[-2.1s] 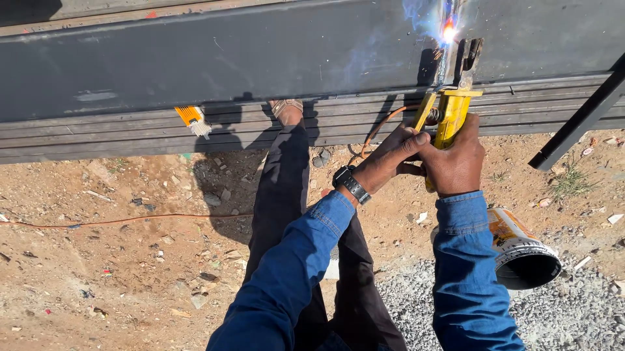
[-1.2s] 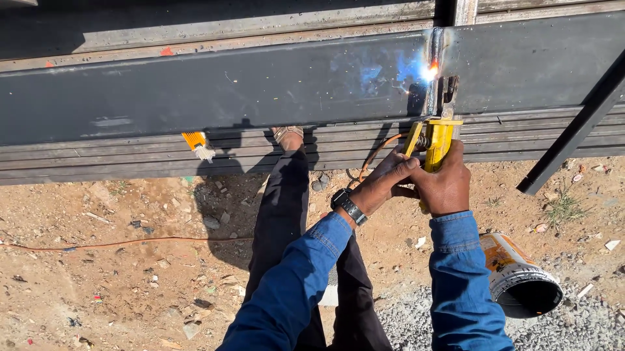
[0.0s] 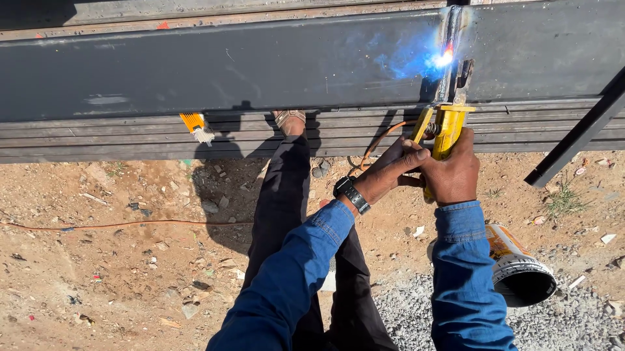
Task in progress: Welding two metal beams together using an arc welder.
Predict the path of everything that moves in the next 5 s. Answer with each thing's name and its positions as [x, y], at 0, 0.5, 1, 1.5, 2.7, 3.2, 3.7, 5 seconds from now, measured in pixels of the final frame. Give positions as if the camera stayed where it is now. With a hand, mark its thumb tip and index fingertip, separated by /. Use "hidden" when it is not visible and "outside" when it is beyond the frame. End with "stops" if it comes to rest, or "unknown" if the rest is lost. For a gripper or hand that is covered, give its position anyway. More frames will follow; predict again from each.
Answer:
yellow electrode holder: [451, 118] [452, 118] [455, 119] [455, 117] [461, 116] [462, 115] [467, 115] [528, 288]
left hand: [418, 153]/[425, 150] [421, 153]/[429, 144] [421, 155]/[429, 151] [422, 152]/[432, 138] [426, 152]/[434, 133] [430, 153]/[436, 134] [433, 153]/[442, 135] [314, 199]/[310, 195]
right hand: [411, 143]/[444, 137] [414, 145]/[447, 138] [413, 144]/[447, 138] [412, 142]/[448, 135] [417, 140]/[453, 135] [418, 139]/[456, 135] [423, 139]/[457, 134] [511, 286]/[529, 281]

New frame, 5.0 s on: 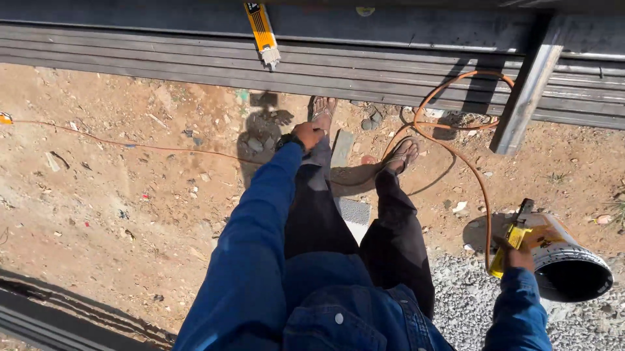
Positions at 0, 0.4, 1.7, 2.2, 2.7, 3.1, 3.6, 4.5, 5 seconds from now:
yellow electrode holder: [512, 242] [528, 259] hidden hidden [537, 129] [519, 124] [528, 124] [602, 199] [554, 160]
long gray welding rod: hidden hidden [302, 132] [56, 3] [372, 32] [345, 82] [330, 68] [394, 39] outside
left hand: [324, 132]/[319, 130] [310, 93]/[307, 93] [312, 179]/[315, 177] [169, 124]/[180, 66] [313, 76]/[313, 77] [319, 99]/[313, 86] [335, 83]/[321, 62] [352, 37]/[307, 34] outside
right hand: [497, 238]/[514, 237] [511, 249]/[515, 247] unknown

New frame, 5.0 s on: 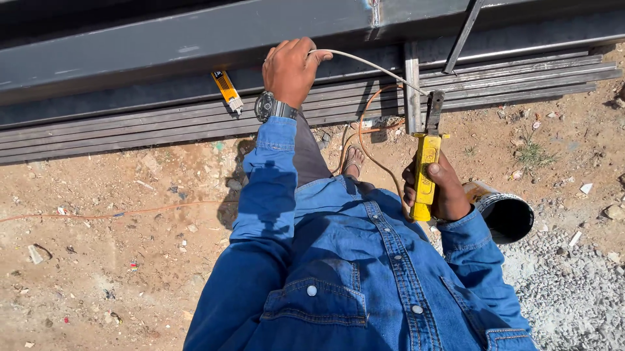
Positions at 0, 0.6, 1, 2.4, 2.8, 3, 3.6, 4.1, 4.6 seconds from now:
yellow electrode holder: [429, 156] [456, 146] [444, 156] [485, 116] [485, 114] [486, 114] [485, 116] [517, 117] [485, 114]
long gray welding rod: [353, 58] [448, 40] [439, 61] [483, 38] [485, 41] [484, 41] [484, 41] [530, 42] [486, 42]
left hand: [332, 56]/[312, 61] [426, 153]/[433, 143] [433, 172]/[425, 156] [472, 136]/[467, 125] [471, 136]/[467, 123] [471, 135]/[468, 123] [471, 138]/[467, 127] [482, 128]/[477, 121] [468, 134]/[464, 130]
right hand: [435, 167]/[419, 162] [427, 153]/[453, 133] [420, 160]/[437, 138] [447, 126]/[486, 102] [448, 125]/[486, 101] [448, 126]/[486, 102] [448, 127]/[486, 105] [506, 118]/[506, 115] [446, 125]/[484, 103]

